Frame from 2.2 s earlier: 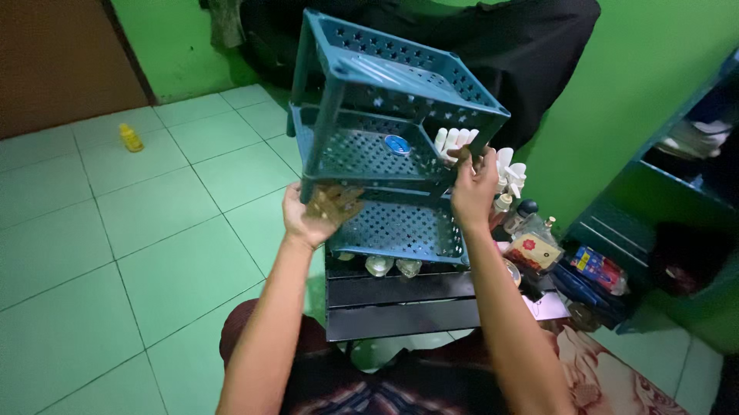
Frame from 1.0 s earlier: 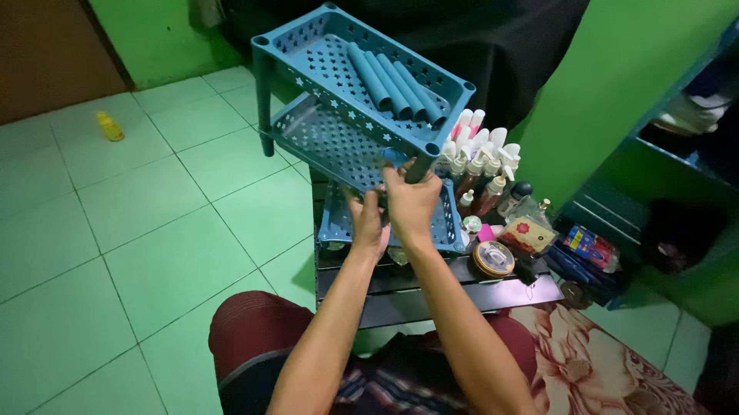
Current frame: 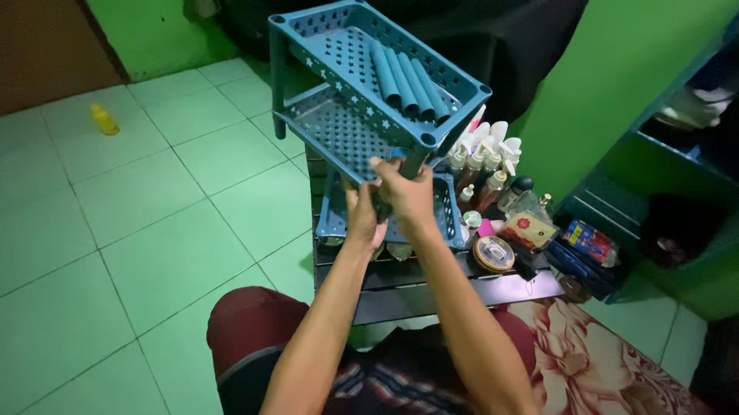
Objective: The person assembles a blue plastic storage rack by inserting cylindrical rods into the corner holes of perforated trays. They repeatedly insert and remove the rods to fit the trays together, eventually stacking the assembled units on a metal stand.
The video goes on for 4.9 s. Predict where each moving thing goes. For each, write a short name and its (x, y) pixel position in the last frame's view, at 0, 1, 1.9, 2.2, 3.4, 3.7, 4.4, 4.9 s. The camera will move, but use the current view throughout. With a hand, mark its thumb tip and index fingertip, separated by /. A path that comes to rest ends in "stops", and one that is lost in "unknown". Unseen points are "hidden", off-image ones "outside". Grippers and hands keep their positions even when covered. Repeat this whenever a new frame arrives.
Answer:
blue perforated tray with long legs: (379, 71) (369, 70) (395, 82) (394, 82) (387, 84) stops
blue perforated tray with round sticker: (344, 136) (342, 137) (373, 161) (368, 159) (358, 154) (360, 156) (357, 155) (350, 148)
left hand: (372, 181)/(362, 162) (354, 179)/(349, 162) (344, 175)/(362, 177) (343, 176)/(359, 175) (347, 183)/(349, 171) (344, 182)/(356, 175) (345, 182)/(354, 176) (353, 187)/(348, 168)
right hand: (375, 160)/(391, 176) (451, 151)/(474, 133) (441, 158)/(451, 154) (445, 151)/(460, 153) (449, 157)/(459, 143) (447, 155)/(454, 136) (458, 157)/(459, 145) (447, 129)/(404, 131)

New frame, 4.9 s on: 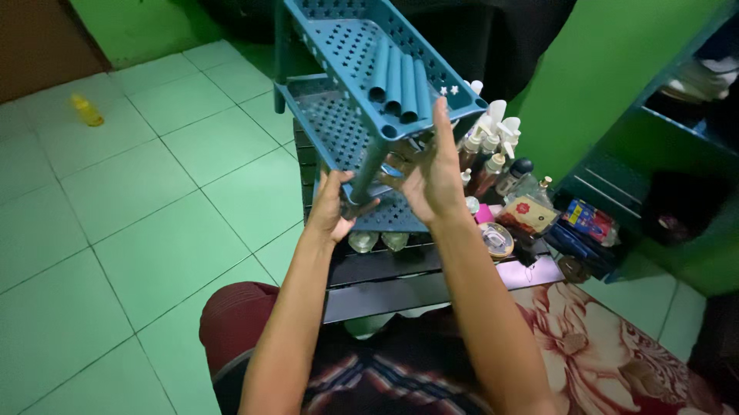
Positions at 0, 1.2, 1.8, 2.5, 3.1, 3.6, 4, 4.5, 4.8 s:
blue perforated tray with long legs: (375, 63) (375, 55) (394, 61) (397, 62) (401, 64) (395, 71) (402, 74) (408, 66) (407, 65)
blue perforated tray with round sticker: (344, 133) (340, 127) (353, 136) (360, 139) (361, 144) (360, 146) (353, 140) stops
right hand: (446, 110)/(400, 113) (374, 152)/(378, 132) (455, 132)/(458, 116) (461, 128)/(457, 127) (464, 129)/(461, 124) (458, 147)/(485, 128) (471, 104)/(414, 111) (455, 91)/(420, 92) (451, 95)/(418, 92)

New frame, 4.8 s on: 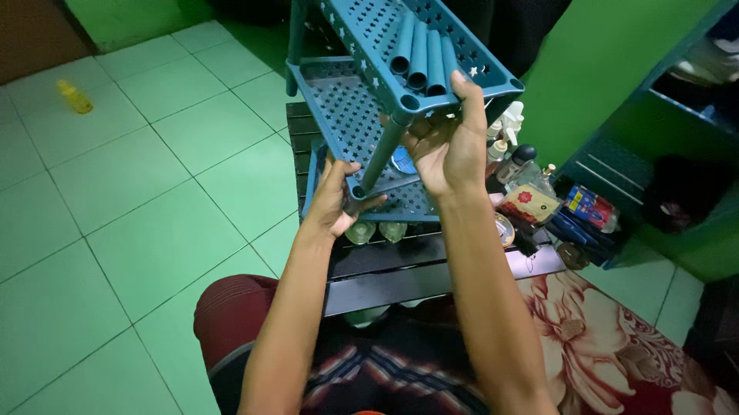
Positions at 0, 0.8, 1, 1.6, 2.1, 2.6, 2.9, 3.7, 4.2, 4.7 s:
blue perforated tray with long legs: (413, 46) (427, 45) (425, 45) (417, 49) (412, 54) (405, 52) (398, 51) (330, 72) (357, 90) (379, 63)
blue perforated tray with round sticker: (356, 124) (354, 120) (353, 121) (352, 124) (353, 126) (352, 129) (363, 128) (324, 170) (332, 183) (345, 154)
left hand: (355, 165)/(351, 139) (350, 169)/(347, 139) (350, 168)/(347, 138) (350, 167)/(347, 140) (344, 164)/(357, 150) (341, 165)/(355, 154) (331, 160)/(350, 153) (258, 169)/(282, 170) (266, 167)/(298, 175) (248, 139)/(306, 134)
right hand: (462, 78)/(424, 76) (480, 71)/(436, 70) (481, 72)/(438, 73) (472, 79)/(430, 76) (469, 86)/(421, 80) (495, 96)/(420, 88) (583, 189)/(509, 174) (387, 86)/(390, 72) (406, 107)/(401, 103) (430, 97)/(421, 97)

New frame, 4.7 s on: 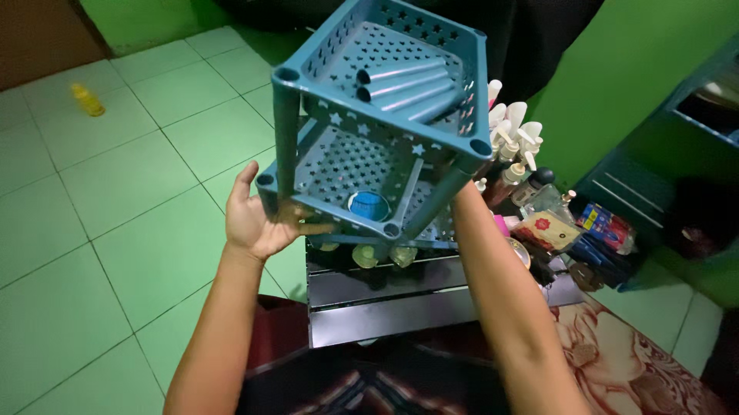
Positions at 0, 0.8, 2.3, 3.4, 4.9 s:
blue perforated tray with long legs: (390, 83) (379, 75) (383, 136) (399, 88) (428, 76)
blue perforated tray with round sticker: (352, 179) (335, 160) (335, 213) (345, 183) (322, 103)
left hand: (252, 162)/(311, 159) (318, 176)/(325, 158) (305, 172)/(344, 170) (318, 192)/(337, 187) (287, 92)/(304, 98)
right hand: (443, 115)/(433, 115) (457, 110)/(459, 105) (465, 129)/(457, 131) (471, 107)/(470, 105) (512, 104)/(498, 116)

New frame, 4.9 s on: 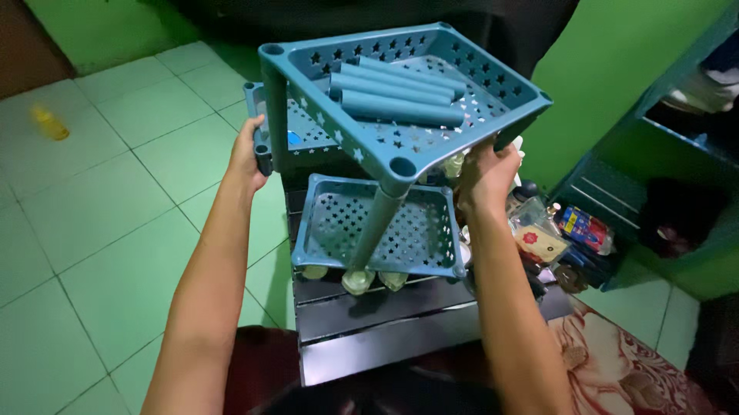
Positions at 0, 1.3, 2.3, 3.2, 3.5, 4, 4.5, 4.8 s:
blue perforated tray with long legs: (404, 98) (396, 145) (389, 143) (358, 132) (368, 131) (348, 136) (351, 137) (336, 136)
blue perforated tray with round sticker: (298, 124) (299, 161) hidden hidden hidden hidden hidden hidden
blue plastic rod: (412, 75) (412, 75) (412, 75) (412, 75) (412, 75) (350, 134) (355, 129) (407, 73)
left hand: (260, 115)/(278, 120) (300, 135)/(315, 149) (291, 199)/(319, 185) (266, 183)/(287, 171) (275, 192)/(293, 175) (283, 194)/(291, 177) (281, 190)/(293, 180) (270, 188)/(285, 177)
right hand: (488, 125)/(475, 137) (475, 170)/(467, 165) (471, 183)/(467, 178) (490, 155)/(500, 150) (348, 174)/(388, 90) (327, 185)/(351, 138) (320, 162)/(347, 135) (400, 90)/(412, 100)

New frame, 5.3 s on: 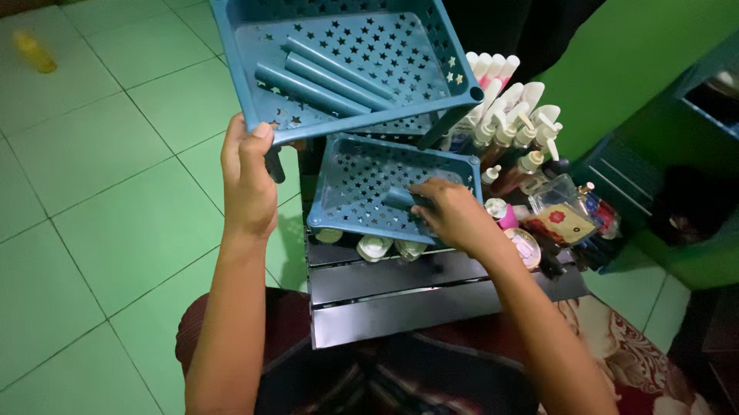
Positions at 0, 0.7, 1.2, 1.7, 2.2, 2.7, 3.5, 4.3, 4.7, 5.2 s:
blue perforated tray with long legs: (344, 63) (360, 62) (340, 57) (359, 59) (360, 57) (359, 58) (359, 29) (390, 57) (343, 46) (351, 37)
blue plastic rod: (410, 202) (412, 224) stops
blue plastic rod: (341, 69) (346, 70) (482, 137) (416, 194) (424, 194) stops
blue plastic rod: (338, 83) (338, 83) (338, 83) (338, 83) (347, 87) (384, 34) (410, 192) (426, 208) stops
blue plastic rod: (312, 91) (312, 91) (312, 91) (312, 91) (312, 91) (312, 91) (312, 91) (331, 95) (541, 142) (432, 219)
left hand: (260, 128)/(279, 121) (286, 134)/(294, 118) (271, 132)/(280, 117) (281, 129)/(289, 116) (293, 137)/(294, 114) (292, 138)/(295, 115) (270, 108)/(283, 96) (300, 128)/(307, 109) (266, 124)/(275, 109) (239, 124)/(270, 113)
right hand: (412, 211)/(410, 191) (381, 100)/(389, 72) (497, 185)/(498, 170) (443, 191)/(449, 173) (379, 113)/(383, 94) (403, 81)/(414, 50) (430, 189)/(438, 178) (345, 111)/(345, 76) (518, 165)/(537, 138) (464, 171)/(476, 161)

